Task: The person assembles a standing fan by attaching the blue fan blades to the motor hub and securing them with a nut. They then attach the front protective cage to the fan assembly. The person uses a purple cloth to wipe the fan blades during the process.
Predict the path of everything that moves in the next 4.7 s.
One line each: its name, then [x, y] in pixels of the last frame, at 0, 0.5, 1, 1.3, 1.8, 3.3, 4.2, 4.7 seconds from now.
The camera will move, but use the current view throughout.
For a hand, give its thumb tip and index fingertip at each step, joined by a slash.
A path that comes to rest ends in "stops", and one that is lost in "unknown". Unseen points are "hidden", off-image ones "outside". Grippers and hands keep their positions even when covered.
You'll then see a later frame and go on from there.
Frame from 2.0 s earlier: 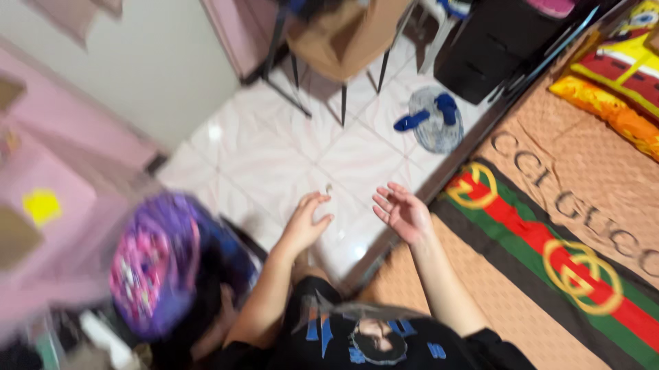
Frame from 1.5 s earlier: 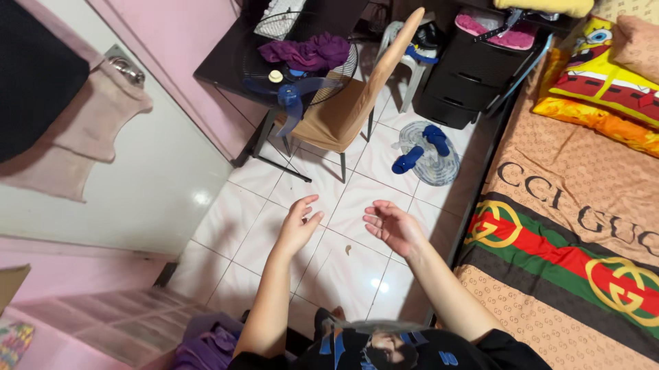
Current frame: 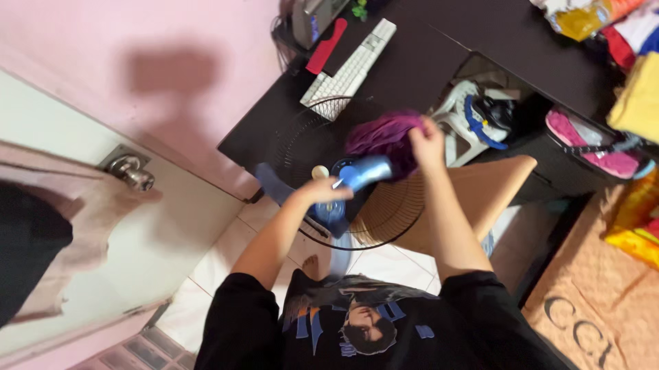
blue three-bladed fan propeller: [328, 209] [355, 192] [356, 203] [346, 186] [341, 183] [306, 141] [311, 182] [289, 178]
purple cloth: [387, 142] [368, 155] [371, 161] [411, 156] [381, 166] [381, 180] [422, 159] [348, 203]
left hand: [348, 193]/[338, 189] [352, 149]/[357, 168] [361, 174]/[355, 171] [360, 190]/[354, 179] [341, 175]/[336, 160] [291, 135]/[286, 129] [297, 172]/[289, 158] [284, 175]/[258, 156]
right hand: [413, 128]/[410, 117] [371, 163]/[369, 138] [375, 162]/[384, 139] [414, 143]/[430, 114] [399, 160]/[403, 138] [398, 162]/[396, 138] [478, 140]/[451, 123] [342, 170]/[345, 167]

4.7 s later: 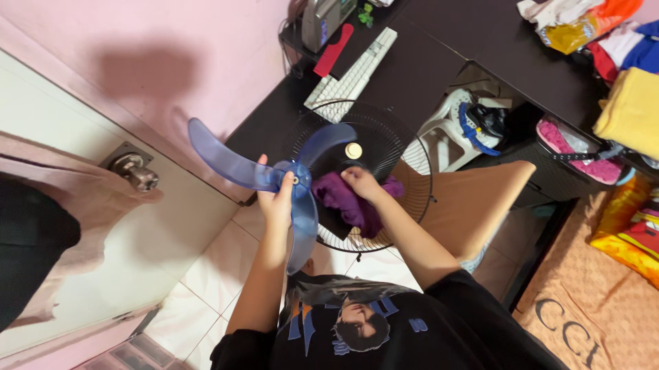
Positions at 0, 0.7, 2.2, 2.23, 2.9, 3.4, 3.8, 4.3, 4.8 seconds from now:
blue three-bladed fan propeller: [295, 179] [302, 187] outside outside outside outside outside outside outside
cream plastic blade nut: [353, 150] [350, 128] outside outside outside outside outside outside outside
left hand: [291, 175]/[265, 156] [303, 180]/[290, 155] outside outside outside outside outside outside outside
right hand: [344, 172]/[346, 170] [367, 143]/[367, 135] outside outside outside outside outside outside outside

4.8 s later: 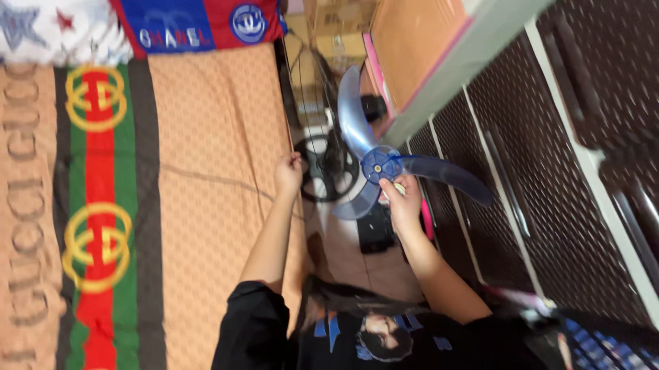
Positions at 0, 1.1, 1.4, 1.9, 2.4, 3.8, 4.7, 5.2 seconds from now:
blue three-bladed fan propeller: [380, 166] [340, 108] [331, 100] [293, 104] [255, 126] [310, 122] [319, 121] [317, 120]
cream plastic blade nut: [398, 188] [360, 128] [354, 119] [330, 118] [306, 117] [350, 101] [347, 96] [294, 124]
left hand: [297, 158]/[298, 155] [310, 128]/[309, 133] [311, 127]/[310, 131] [279, 117]/[278, 114] [254, 138]/[251, 122] [319, 128]/[305, 120] [311, 119]/[291, 117] [288, 122]/[294, 117]
right hand: [382, 182]/[393, 184] [345, 127]/[353, 125] [338, 120]/[345, 116] [300, 127]/[303, 106] [294, 124]/[294, 93] [345, 96]/[344, 86] [351, 88]/[347, 80] [288, 131]/[285, 96]

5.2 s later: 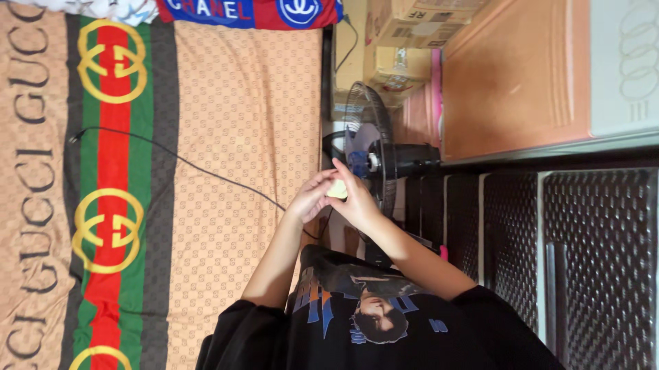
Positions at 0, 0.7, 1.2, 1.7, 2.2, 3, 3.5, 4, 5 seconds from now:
cream plastic blade nut: [337, 189] [335, 181] [347, 165] stops
left hand: [330, 182]/[337, 172] [332, 178]/[332, 174] [346, 160]/[346, 158] [348, 160]/[347, 156] [348, 158]/[348, 154] [350, 164]/[351, 154] [349, 158]/[347, 160] [350, 157]/[351, 159] [350, 164]/[350, 155]
right hand: [328, 200]/[334, 161] [333, 194]/[332, 158] [407, 154]/[407, 146] [395, 163]/[394, 154] [393, 164]/[393, 153] [377, 148]/[374, 136] [371, 153]/[373, 146] [372, 159]/[377, 159] [368, 153]/[372, 153]

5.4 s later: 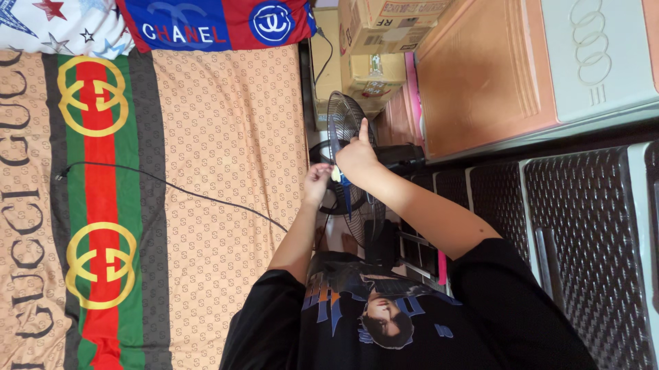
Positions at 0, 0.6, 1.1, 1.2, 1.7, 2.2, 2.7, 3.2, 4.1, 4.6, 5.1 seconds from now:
left hand: [329, 167]/[329, 162] [332, 173]/[332, 166] [335, 166]/[336, 163] [335, 169]/[336, 163] [333, 166]/[333, 171] [334, 166]/[335, 168] [332, 165]/[331, 173] [336, 169]/[335, 168] [332, 164]/[336, 174] [334, 172]/[332, 168] [328, 169]/[328, 162]

